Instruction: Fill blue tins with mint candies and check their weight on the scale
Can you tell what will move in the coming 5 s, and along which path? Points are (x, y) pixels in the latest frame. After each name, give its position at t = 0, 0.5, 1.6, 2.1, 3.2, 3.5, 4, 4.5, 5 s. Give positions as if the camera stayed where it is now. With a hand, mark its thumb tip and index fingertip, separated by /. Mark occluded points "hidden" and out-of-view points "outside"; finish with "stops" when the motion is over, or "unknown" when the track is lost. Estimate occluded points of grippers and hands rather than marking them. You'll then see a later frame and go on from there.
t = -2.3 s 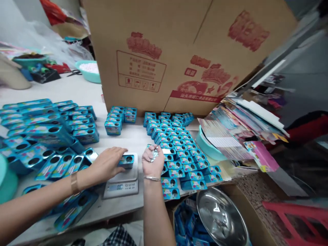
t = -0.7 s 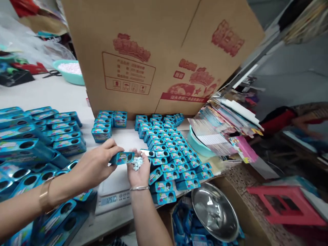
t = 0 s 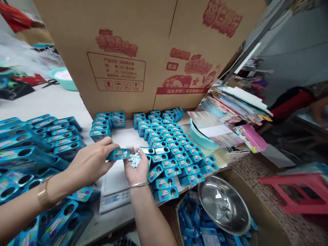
blue candy tin: (118, 154) (118, 171) (121, 171) (121, 171) (121, 171) (121, 171) (121, 171) (123, 154) (124, 139)
handful of pale blue mint candies: (135, 160) (148, 160) (130, 156) (132, 157) (151, 158) (154, 158) (152, 160) (137, 160) (162, 158)
left hand: (114, 157)/(118, 150) (115, 180)/(115, 163) (109, 177)/(113, 159) (127, 166)/(134, 163) (118, 168)/(125, 168) (117, 163)/(123, 165) (106, 164)/(114, 158) (130, 154)/(136, 145) (123, 140)/(128, 135)
right hand: (139, 149)/(138, 149) (150, 148)/(150, 150) (135, 144)/(132, 146) (134, 147)/(132, 150) (156, 149)/(156, 149) (158, 149)/(158, 150) (155, 148)/(157, 150) (139, 149)/(138, 150) (166, 148)/(167, 149)

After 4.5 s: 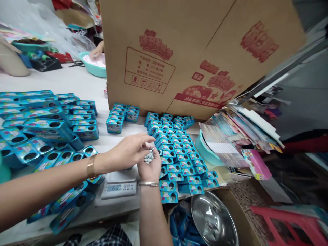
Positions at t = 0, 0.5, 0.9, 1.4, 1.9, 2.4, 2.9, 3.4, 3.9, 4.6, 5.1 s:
blue candy tin: (132, 147) (135, 133) (132, 118) stops
blue candy tin: (150, 152) (150, 152) (150, 152) (140, 145) (125, 160) stops
handful of pale blue mint candies: (149, 156) (173, 161) (186, 167) (182, 169) (166, 166) (158, 157) (153, 156) (146, 155) (145, 157) (153, 157) (167, 158)
left hand: (149, 150)/(155, 143) (137, 134)/(142, 131) (143, 132)/(151, 122) (139, 148)/(144, 143) (124, 163)/(123, 130) (115, 164)/(116, 138) (125, 166)/(131, 148) (141, 156)/(145, 156) (138, 156)/(138, 159) (136, 154)/(135, 157) (132, 138)/(131, 135)
right hand: (152, 147)/(152, 148) (178, 152)/(179, 153) (190, 160)/(192, 162) (186, 161)/(189, 163) (170, 156)/(171, 158) (162, 147)/(160, 149) (158, 148)/(157, 148) (150, 145)/(149, 147) (148, 148)/(149, 149) (156, 150)/(158, 151) (170, 152)/(172, 150)

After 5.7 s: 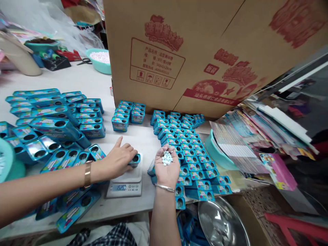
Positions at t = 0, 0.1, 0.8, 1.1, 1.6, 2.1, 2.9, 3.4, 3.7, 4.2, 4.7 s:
blue candy tin: (133, 160) (134, 158) (137, 118) (136, 121) stops
blue candy tin: (152, 168) (152, 168) (152, 168) (152, 168) (152, 168) (152, 168) (146, 157) (129, 164) (129, 163) (129, 163) (142, 152)
handful of pale blue mint candies: (167, 159) (166, 158) (167, 157) (159, 156) (162, 158) (192, 167) (184, 171) (162, 161) (158, 157) (157, 159) (150, 156)
left hand: (131, 166)/(136, 156) (133, 161)/(135, 158) (148, 125)/(151, 115) (155, 154)/(160, 154) (146, 127)/(147, 127) (145, 115)/(145, 116) (145, 162)/(148, 154) (129, 171)/(132, 127) (124, 171)/(125, 132) (124, 172)/(134, 150) (137, 150)/(148, 149)
right hand: (171, 150)/(172, 150) (169, 149)/(170, 149) (172, 150)/(173, 150) (162, 146)/(161, 145) (167, 151)/(168, 150) (197, 161)/(200, 161) (189, 162)/(191, 164) (167, 151)/(167, 153) (163, 146)/(162, 148) (163, 149)/(162, 151) (154, 147)/(154, 148)

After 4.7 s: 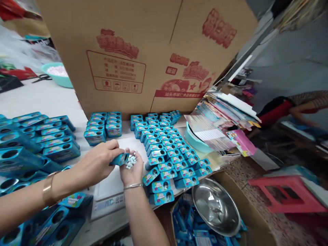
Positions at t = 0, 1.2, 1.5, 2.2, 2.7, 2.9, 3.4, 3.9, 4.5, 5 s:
blue candy tin: (119, 159) (117, 156) (116, 158) (113, 166) (112, 172) stops
handful of pale blue mint candies: (131, 161) (131, 159) (129, 159) (143, 158) (143, 162) (140, 161) (136, 159) (129, 161) (131, 162) (140, 159)
left hand: (113, 159)/(125, 155) (112, 158)/(122, 154) (109, 159)/(123, 153) (109, 171)/(112, 161) (88, 180)/(72, 146) (74, 186)/(60, 152) (88, 191)/(86, 160) (116, 169)/(120, 164) (125, 168)/(125, 169) (117, 162)/(121, 161)
right hand: (135, 152)/(134, 152) (134, 150)/(134, 150) (132, 149)/(133, 151) (148, 151)/(148, 151) (146, 151)/(146, 152) (144, 150)/(144, 152) (139, 149)/(138, 151) (134, 148)/(132, 151) (136, 148)/(134, 155) (145, 149)/(145, 151)

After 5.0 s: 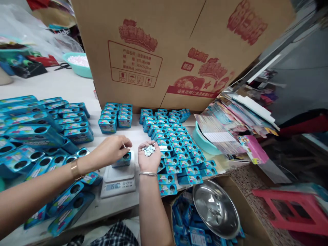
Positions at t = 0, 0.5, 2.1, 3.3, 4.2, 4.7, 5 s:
blue candy tin: (84, 154) (84, 154) hidden (117, 159) (121, 157) (130, 139) (124, 146)
handful of pale blue mint candies: (149, 150) (142, 152) (162, 157) (147, 152) (143, 153) (141, 152) (138, 155)
right hand: (154, 142)/(153, 143) (144, 143)/(144, 142) (166, 149)/(168, 149) (150, 142)/(151, 144) (147, 146)/(147, 146) (145, 144)/(145, 145) (143, 146)/(142, 148)

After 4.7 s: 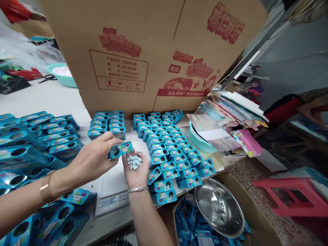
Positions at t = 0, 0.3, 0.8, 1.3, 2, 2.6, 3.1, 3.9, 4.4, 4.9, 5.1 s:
blue candy tin: (120, 150) (116, 159) (115, 172) (116, 159) (119, 158) (116, 156) (111, 172) stops
handful of pale blue mint candies: (135, 162) (132, 165) (132, 168) (135, 164) (132, 161) (135, 163) (149, 161) (144, 161) (139, 163) (129, 161) (133, 160)
left hand: (118, 154)/(123, 146) (121, 164)/(121, 147) (106, 179)/(121, 162) (112, 162)/(121, 155) (114, 159)/(122, 156) (114, 160)/(119, 151) (109, 182)/(102, 153) (95, 186)/(84, 152) (109, 182)/(109, 156) (116, 174)/(117, 159) (115, 174)/(116, 158)
right hand: (139, 153)/(139, 154) (137, 155)/(136, 157) (136, 158)/(136, 160) (139, 155)/(138, 155) (137, 153)/(136, 154) (140, 153)/(140, 154) (153, 153)/(153, 153) (148, 152)/(147, 152) (143, 153)/(143, 154) (133, 149)/(131, 152) (135, 149)/(135, 151)

